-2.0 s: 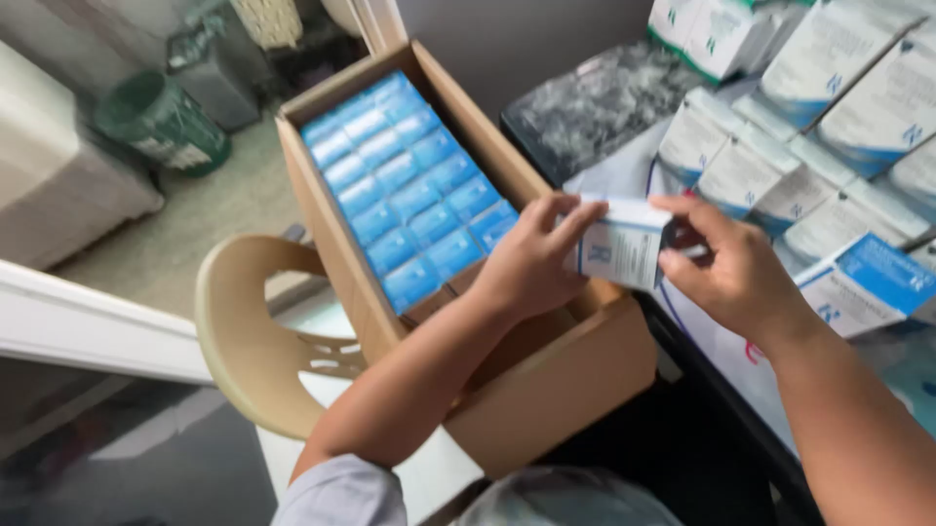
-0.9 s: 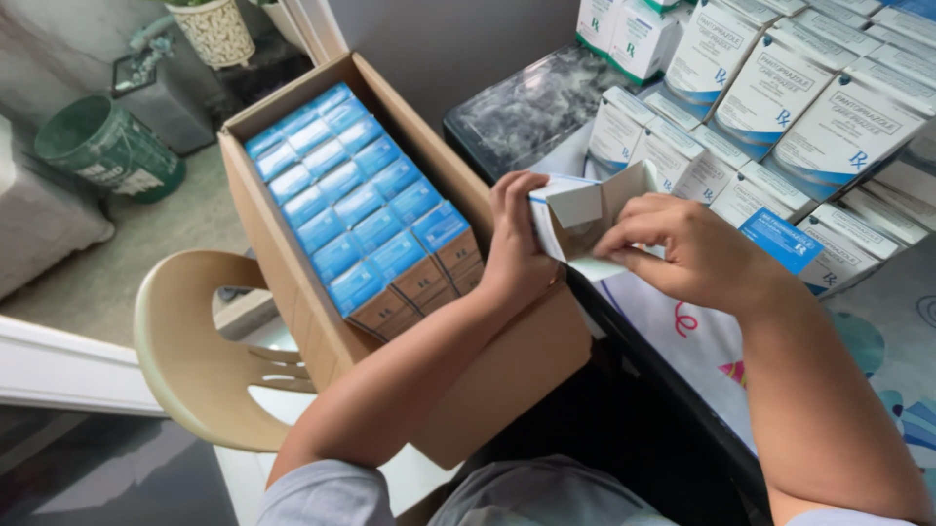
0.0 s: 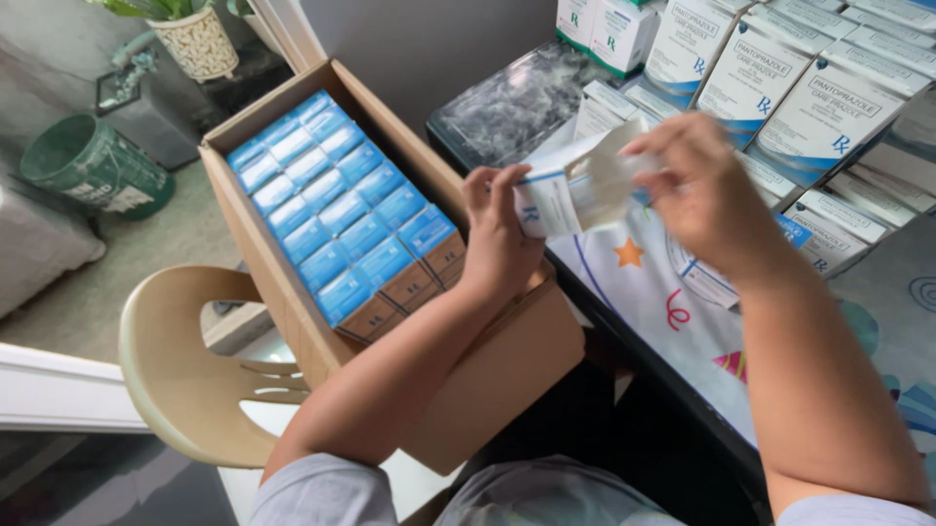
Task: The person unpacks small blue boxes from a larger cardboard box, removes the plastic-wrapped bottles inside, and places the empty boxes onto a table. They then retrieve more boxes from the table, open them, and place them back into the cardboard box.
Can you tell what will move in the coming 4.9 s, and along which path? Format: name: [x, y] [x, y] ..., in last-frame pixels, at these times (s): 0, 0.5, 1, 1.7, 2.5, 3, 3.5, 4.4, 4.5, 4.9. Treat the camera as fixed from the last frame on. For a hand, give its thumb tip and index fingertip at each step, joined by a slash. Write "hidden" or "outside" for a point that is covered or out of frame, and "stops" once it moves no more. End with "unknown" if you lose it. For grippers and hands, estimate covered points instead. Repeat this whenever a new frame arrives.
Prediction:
blue and white medicine box: [563, 200] [554, 181] [541, 193] [559, 208] [555, 192] [555, 216] [571, 203] [532, 238] [512, 242] [454, 319]
clear plastic bottle: [611, 178] [668, 114] [604, 176] [633, 197] [568, 188] [564, 233] hidden hidden hidden hidden
left hand: [531, 226]/[525, 167] [550, 222]/[510, 161] [555, 223]/[502, 167] [547, 236]/[527, 179] [572, 225]/[507, 171] [577, 241]/[505, 194] [584, 249]/[527, 184] [546, 269]/[531, 212] [527, 283]/[509, 236] [446, 352]/[456, 307]
right hand: [645, 176]/[630, 155] [717, 111]/[728, 93] [639, 188]/[636, 162] [656, 149]/[697, 162] [612, 204]/[604, 184] [582, 277]/[620, 212] [682, 154]/[684, 122] [551, 251]/[531, 231] [540, 262]/[525, 239] [487, 330]/[472, 301]

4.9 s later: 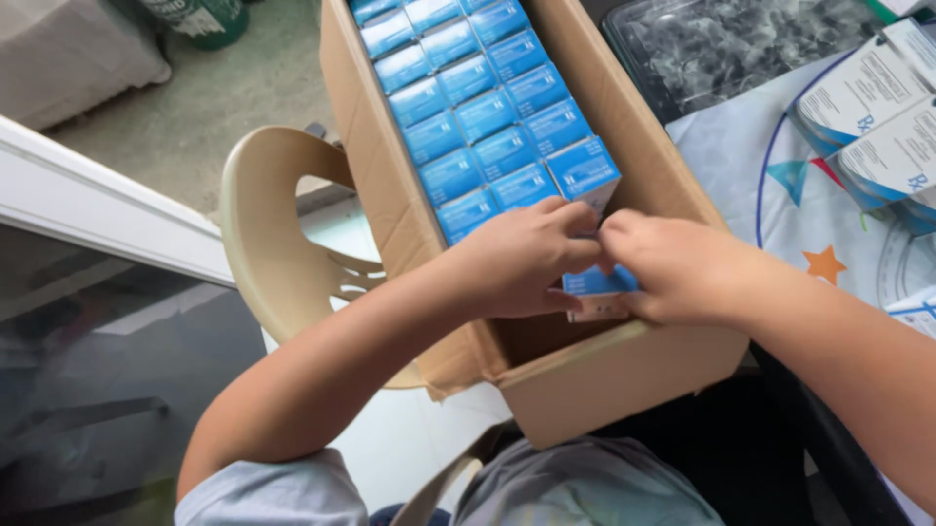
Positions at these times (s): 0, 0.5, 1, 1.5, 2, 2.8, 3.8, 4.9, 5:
blue and white medicine box: [600, 286] [513, 313] [516, 293] [518, 269] hidden hidden hidden hidden hidden
blue and white medicine box: [916, 314] hidden hidden hidden [931, 303] [912, 273] outside outside outside
left hand: [575, 318]/[603, 273] [482, 280]/[480, 259] [489, 271]/[479, 255] [500, 261]/[514, 230] [819, 350]/[855, 301] outside outside outside outside
right hand: [617, 303]/[610, 266] [551, 328]/[495, 305] [518, 295]/[498, 264] [563, 279]/[532, 271] outside outside outside outside unknown

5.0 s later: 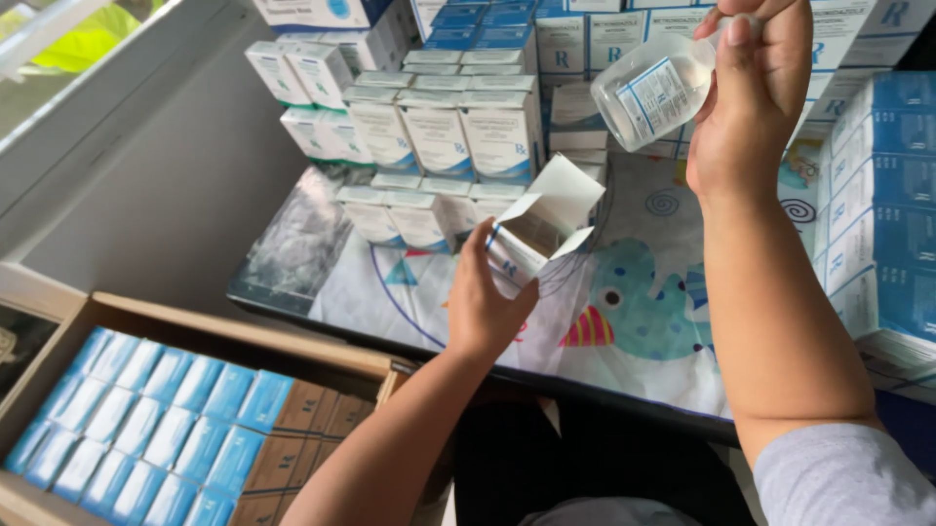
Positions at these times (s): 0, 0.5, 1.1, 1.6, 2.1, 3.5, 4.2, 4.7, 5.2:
blue and white medicine box: [529, 238] [532, 248] [532, 249] [511, 237] [514, 236] [546, 251] [535, 244] [442, 320] [309, 479]
clear plastic bottle: [661, 88] [656, 111] [714, 33] [583, 91] [548, 197] hidden hidden hidden hidden
left hand: [533, 282]/[485, 221] [531, 289]/[491, 225] [530, 287]/[488, 228] [522, 272]/[465, 222] [521, 267]/[470, 219] [538, 268]/[512, 237] [532, 277]/[520, 238] [405, 361]/[397, 320] outside/[254, 488]
right hand: [730, 21]/[727, 32] [721, 38]/[720, 26] [752, 27]/[687, 48] [640, 76]/[619, 101] [563, 179]/[556, 163] [543, 228]/[535, 195] [560, 250]/[544, 233] [451, 352]/[420, 312] [340, 485]/[288, 470]

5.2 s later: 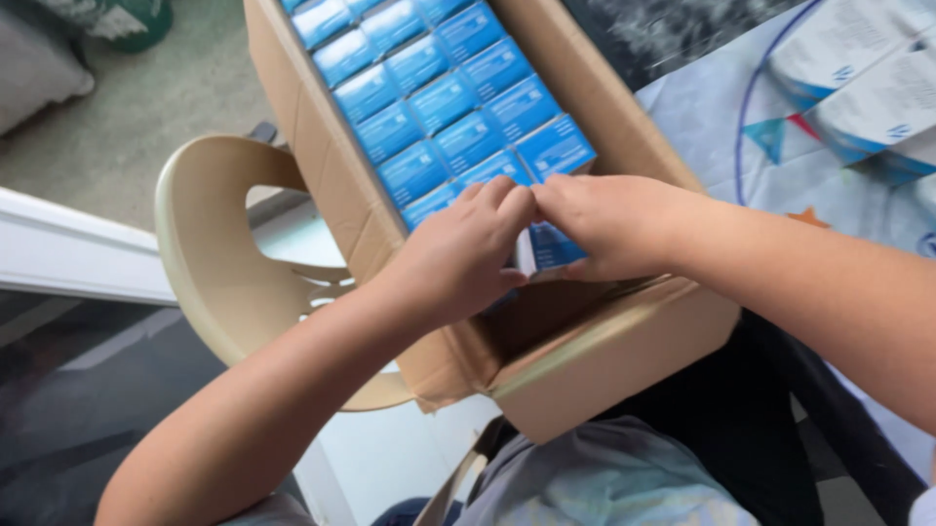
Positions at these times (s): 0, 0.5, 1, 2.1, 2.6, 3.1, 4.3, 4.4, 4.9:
blue and white medicine box: [550, 248] hidden hidden [459, 267] stops
left hand: [519, 280]/[528, 220] [488, 288]/[468, 279] [510, 268]/[496, 271] unknown
right hand: [570, 277]/[536, 223] [507, 307]/[505, 302] [535, 270]/[550, 265] unknown

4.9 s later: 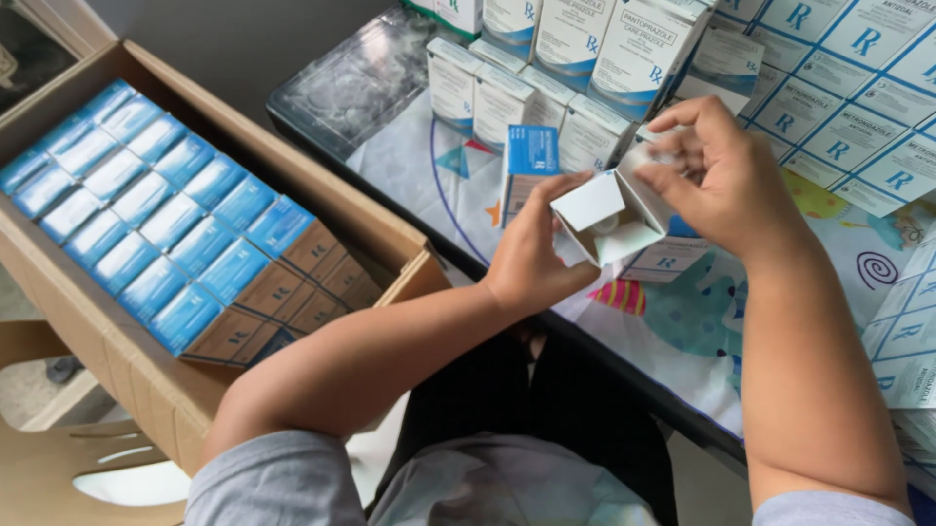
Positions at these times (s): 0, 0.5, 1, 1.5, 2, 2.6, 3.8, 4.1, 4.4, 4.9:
blue and white medicine box: [603, 222] [597, 212] [628, 262] [613, 239] [611, 226] [615, 238] [592, 224] [600, 244] [608, 243] [621, 236]
clear plastic bottle: [605, 224] [603, 213] [621, 223] [639, 233] [651, 205] [726, 161] [684, 190] [666, 192] [679, 188] [765, 127]
left hand: [596, 266]/[579, 177] [589, 265]/[575, 171] [601, 292]/[619, 214] [600, 276]/[609, 187] [606, 274]/[607, 164] [604, 289]/[609, 180] [587, 279]/[589, 171] [598, 289]/[601, 180] [610, 288]/[611, 178] [602, 290]/[609, 180]
right hand: [643, 169]/[656, 134] [621, 229]/[629, 198] [616, 199]/[626, 175] [632, 212]/[642, 189] [648, 202]/[655, 174] [836, 114]/[766, 129] [785, 130]/[714, 141] [758, 123]/[694, 113] [721, 137]/[711, 114] [861, 85]/[838, 82]

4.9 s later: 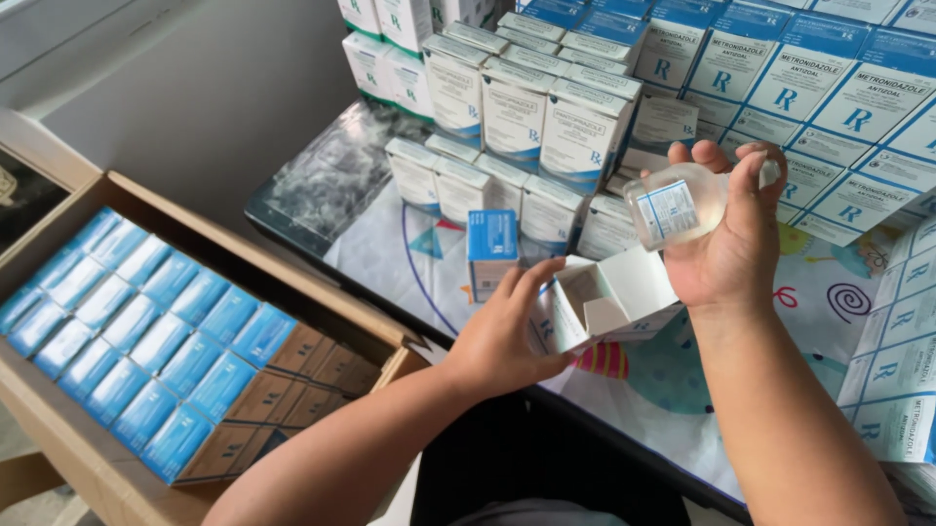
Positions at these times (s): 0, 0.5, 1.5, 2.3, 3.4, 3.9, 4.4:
blue and white medicine box: [578, 310] [575, 308] [575, 304] [556, 308] [579, 305] [582, 308] [576, 287]
clear plastic bottle: [687, 202] [671, 208] [625, 182] [597, 298] hidden hidden hidden
left hand: [569, 362]/[558, 258] [566, 360]/[555, 256] [567, 357]/[556, 255] [564, 344]/[545, 252] [571, 333]/[568, 300] [568, 330]/[561, 302] [572, 331]/[567, 313]
right hand: [758, 165]/[743, 158] [728, 172]/[731, 169] [694, 174]/[657, 171] [606, 317]/[608, 297] [572, 276]/[556, 244] [592, 317]/[582, 293] [586, 320]/[584, 289]

